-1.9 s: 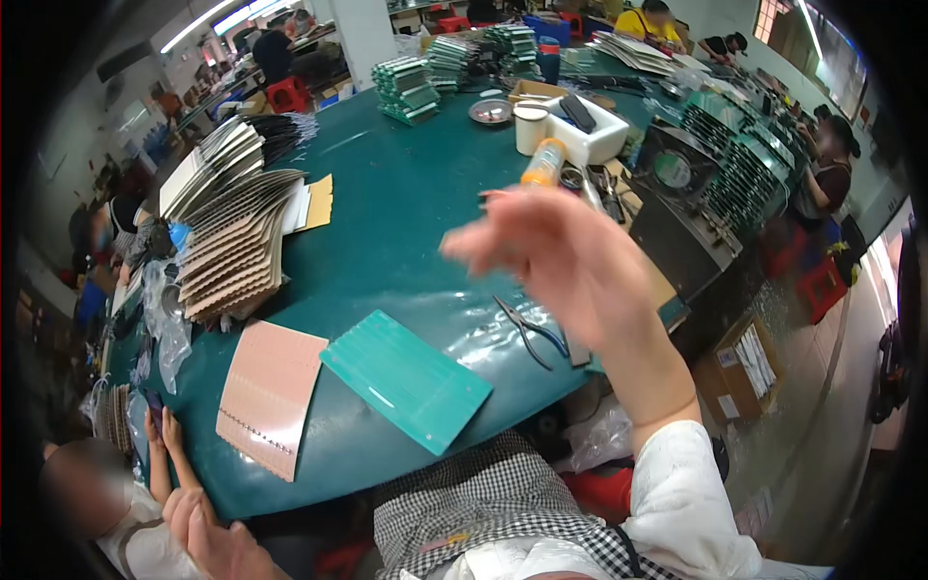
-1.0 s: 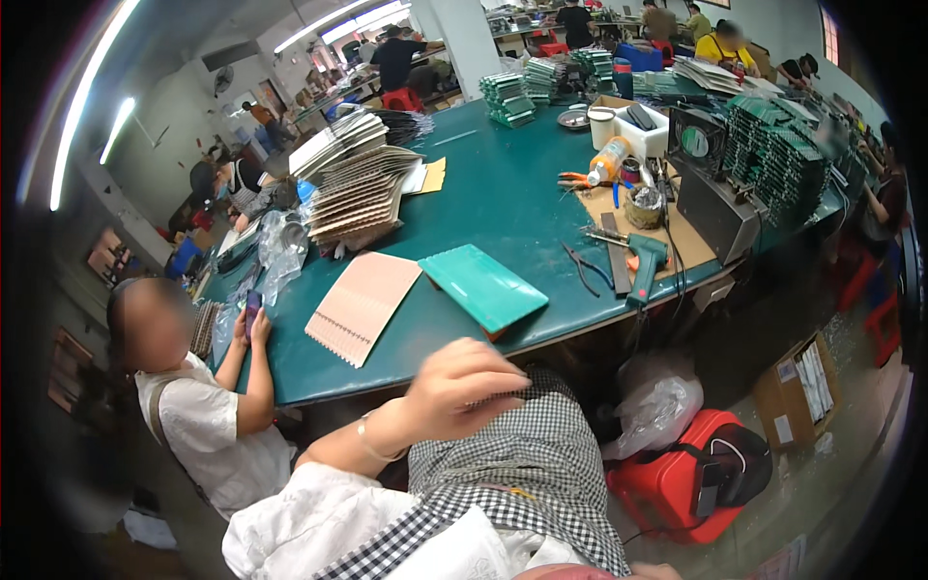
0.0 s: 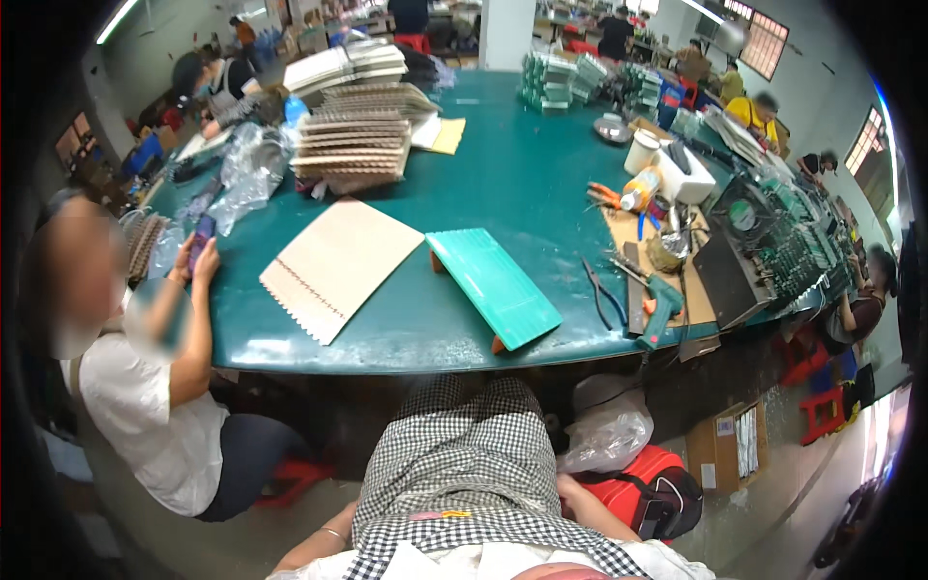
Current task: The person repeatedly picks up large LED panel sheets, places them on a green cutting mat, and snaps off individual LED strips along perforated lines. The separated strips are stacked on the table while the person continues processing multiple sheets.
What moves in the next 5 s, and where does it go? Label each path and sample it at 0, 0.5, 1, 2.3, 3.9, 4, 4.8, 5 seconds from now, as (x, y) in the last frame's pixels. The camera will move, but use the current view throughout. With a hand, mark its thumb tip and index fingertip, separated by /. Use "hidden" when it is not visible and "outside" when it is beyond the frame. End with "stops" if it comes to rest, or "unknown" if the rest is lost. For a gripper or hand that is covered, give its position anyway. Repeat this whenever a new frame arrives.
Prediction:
large LED panel sheet: (342, 267) (342, 267) (342, 267) (342, 267) (472, 185) (477, 190) (482, 234) (480, 236)
left hand: (366, 482)/(379, 487) (376, 436)/(389, 443) (381, 459)/(392, 464) (256, 319)/(259, 322) (328, 224)/(327, 206) (338, 226)/(338, 209) (398, 291)/(397, 278) (398, 295)/(396, 282)
right hand: (541, 478)/(537, 480) (517, 443)/(515, 449) (558, 412)/(551, 406) (476, 289)/(463, 269) (558, 290)/(545, 251) (563, 293)/(549, 254) (552, 287)/(562, 255) (552, 295)/(560, 259)

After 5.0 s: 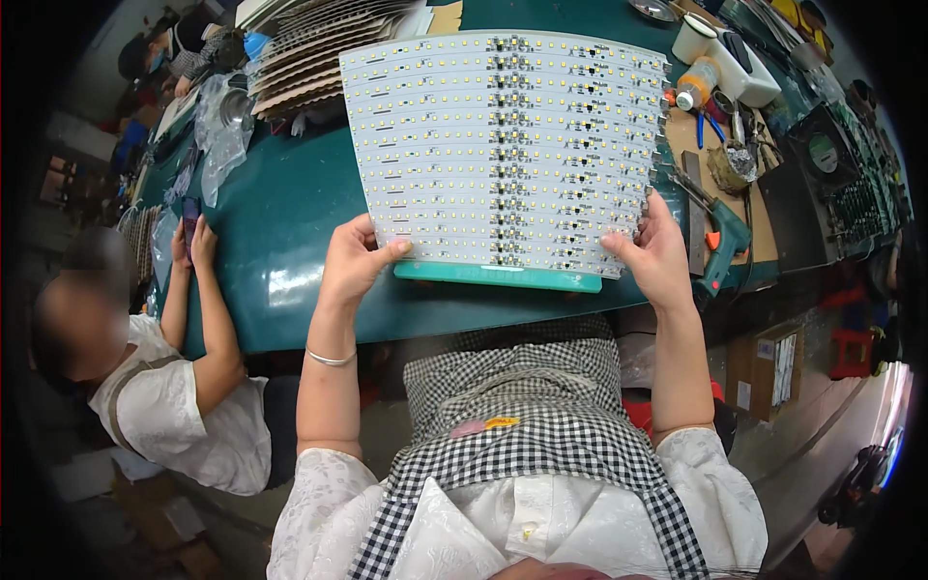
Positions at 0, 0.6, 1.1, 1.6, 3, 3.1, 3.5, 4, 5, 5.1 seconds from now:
large LED panel sheet: (508, 157) (504, 188) (480, 370) (497, 129) (290, 95) (292, 82) (320, 116) (439, 129) (489, 167) (494, 185)
thin beige panel edge strip: hidden hidden hidden hidden (750, 242) (750, 230) (744, 220) stops
left hand: (411, 242)/(408, 222) (404, 262)/(403, 250) (400, 287)/(404, 272) (379, 242)/(377, 223) (371, 243)/(364, 221) (364, 224)/(355, 204) (387, 223)/(381, 206) (422, 265)/(417, 244) (435, 287)/(416, 253) (436, 292)/(422, 264)
right hand: (606, 235)/(617, 185) (603, 276)/(608, 255) (598, 308)/(602, 284) (622, 222)/(626, 199) (757, 200)/(754, 205) (753, 197)/(756, 198) (618, 277)/(633, 240) (636, 227)/(643, 164) (606, 230)/(608, 202) (608, 234)/(609, 212)

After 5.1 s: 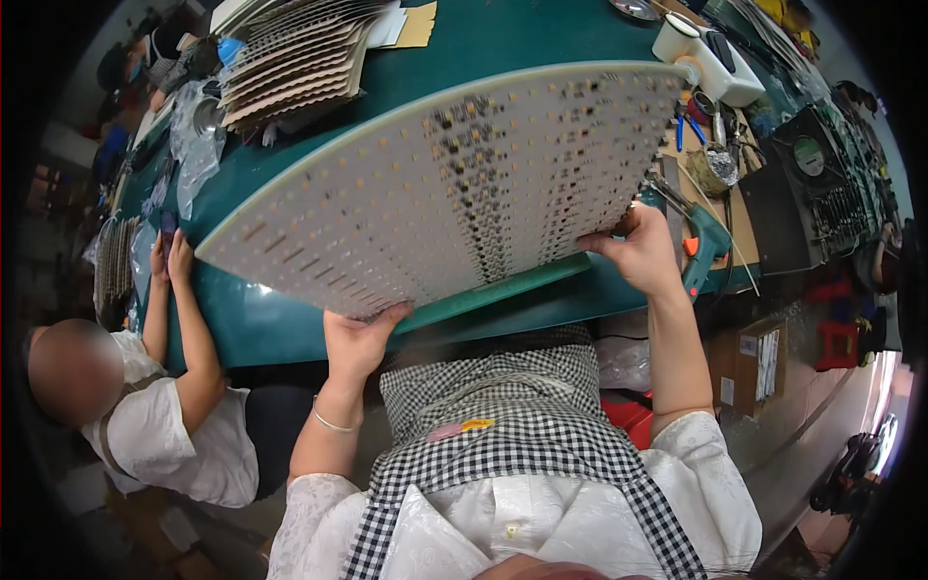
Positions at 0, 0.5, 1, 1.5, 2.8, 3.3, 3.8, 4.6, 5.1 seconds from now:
large LED panel sheet: (464, 196) (515, 355) (356, 138) (296, 237) (310, 256) (310, 256) (310, 256) (316, 245) (316, 244)
pair of white LED strips: hidden hidden (487, 288) (458, 291) (501, 312) (483, 324) (454, 336) (484, 125) (523, 142)
left hand: (407, 307)/(391, 279) (410, 308)/(408, 285) (322, 255)/(321, 236) (270, 313)/(277, 307) (436, 298)/(432, 292) (428, 303)/(440, 291) (428, 313)/(442, 292) (284, 311)/(263, 318) (295, 320)/(270, 317)
right hand: (581, 244)/(582, 221) (584, 265)/(584, 234) (566, 234)/(564, 218) (570, 244)/(573, 228) (580, 252)/(588, 253) (580, 250)/(584, 253) (577, 255)/(581, 248) (567, 123)/(572, 114) (375, 207)/(385, 194)

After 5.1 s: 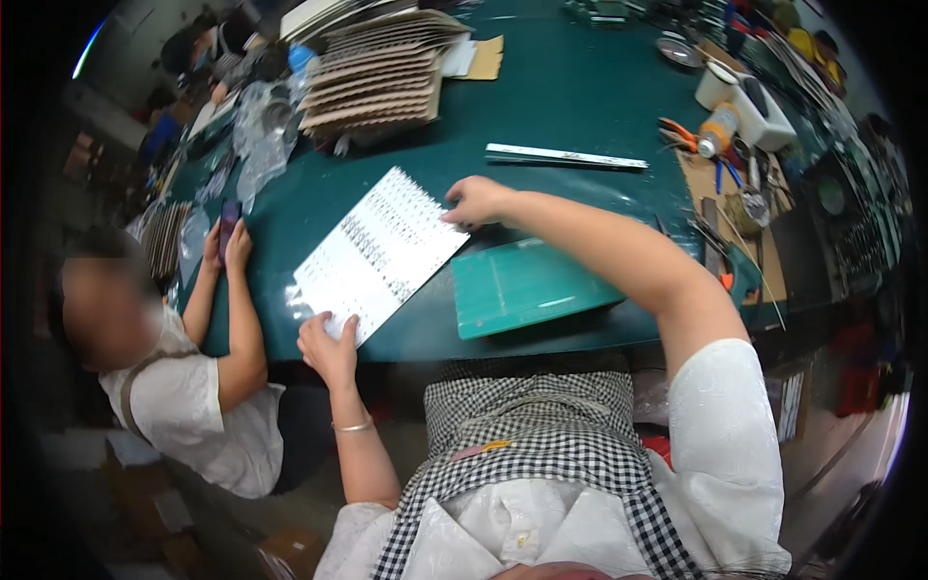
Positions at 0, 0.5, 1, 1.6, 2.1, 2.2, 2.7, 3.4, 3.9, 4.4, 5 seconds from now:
large LED panel sheet: (380, 254) (490, 214) (520, 214) (528, 214) (558, 366) (558, 364) (414, 164) (512, 217) (521, 232) (510, 242) (500, 275)
white LED strip: hidden hidden hidden hidden hidden hidden (547, 255) hidden hidden hidden (584, 209)
left hand: (352, 322)/(326, 317) (405, 313)/(384, 280) (457, 298)/(449, 275) (459, 312)/(455, 296) (468, 330)/(464, 313) (468, 328)/(463, 310) (397, 290)/(394, 279) (455, 304)/(448, 282) (457, 321)/(451, 307) (447, 324)/(436, 296) (413, 291)/(416, 277)
right hand: (444, 226)/(453, 215) (608, 240)/(600, 222) (639, 259)/(641, 241) (641, 267)/(641, 239) (644, 284)/(655, 276) (642, 283)/(654, 274) (634, 236)/(632, 227) (615, 253)/(615, 217) (626, 265)/(624, 235) (622, 276)/(623, 253) (625, 280)/(623, 262)

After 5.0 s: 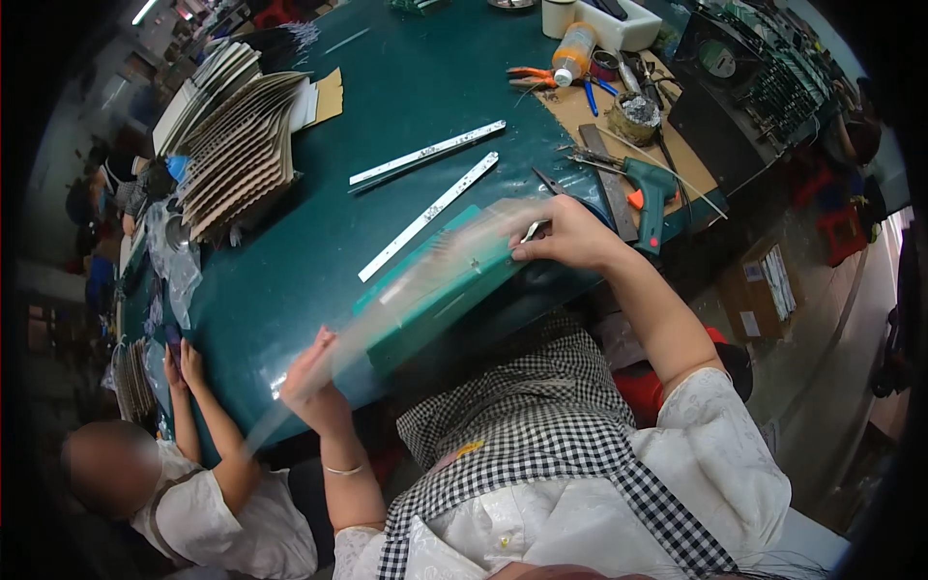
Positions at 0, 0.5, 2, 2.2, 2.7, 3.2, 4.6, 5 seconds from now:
large LED panel sheet: (399, 297) (326, 229) (301, 221) (272, 234) (399, 258) (417, 255) (406, 265) (409, 261)
white LED strip: hidden (479, 169) (413, 203) stops
white LED strip: hidden hidden (446, 299) (422, 232) hidden hidden hidden hidden
left hand: (321, 348)/(319, 335) (334, 349)/(323, 338) (302, 351)/(287, 342) (298, 366)/(280, 353) (372, 357)/(361, 341) (378, 350)/(367, 334) (373, 361)/(361, 348) (365, 345)/(356, 331)
right hand: (516, 250)/(507, 233) (485, 160)/(483, 145) (513, 239)/(510, 231) (496, 180)/(494, 172) (513, 238)/(499, 206) (530, 235)/(513, 202) (498, 214)/(485, 179) (503, 224)/(490, 188)

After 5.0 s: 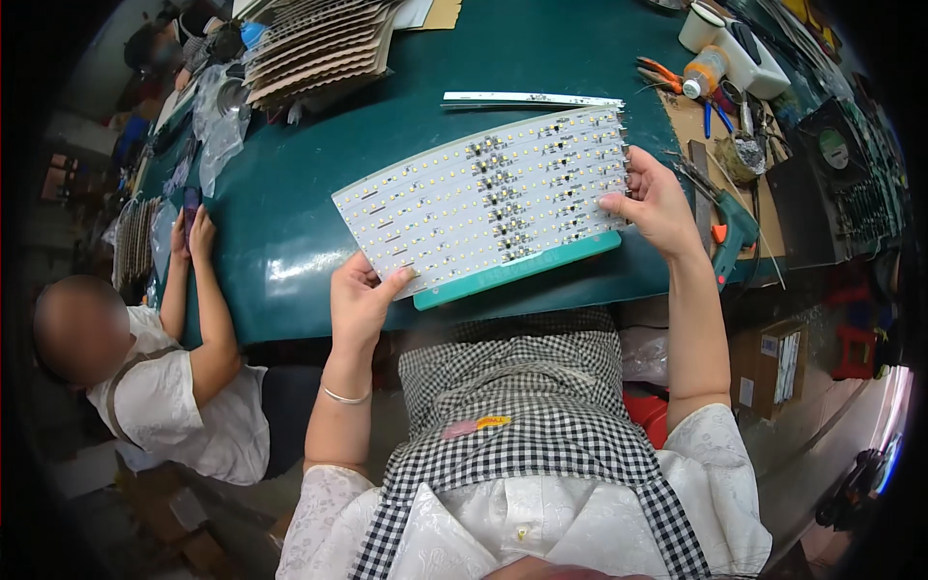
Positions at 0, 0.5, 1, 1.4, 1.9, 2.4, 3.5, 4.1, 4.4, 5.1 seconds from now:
large LED panel sheet: (493, 197) (508, 238) (510, 254) (505, 264) (422, 144) (496, 203) (501, 205) (523, 250) (394, 121) (507, 223)
white LED strip: hidden hidden hidden hidden hidden hidden hidden hidden (511, 244) (539, 161)
left hand: (410, 269)/(405, 250) (410, 287)/(403, 279) (407, 289)/(402, 284) (393, 280)/(397, 274) (357, 272)/(348, 261) (418, 267)/(407, 241) (409, 269)/(398, 256) (406, 274)/(406, 266) (333, 250)/(322, 234) (414, 278)/(399, 252)
right hand: (602, 200)/(600, 160) (613, 222)/(616, 201) (606, 217)/(613, 207) (611, 214)/(615, 189) (623, 122)/(608, 107) (603, 190)/(602, 156) (610, 213)/(606, 181) (617, 217)/(619, 206) (619, 211)/(618, 200) (612, 218)/(613, 177)

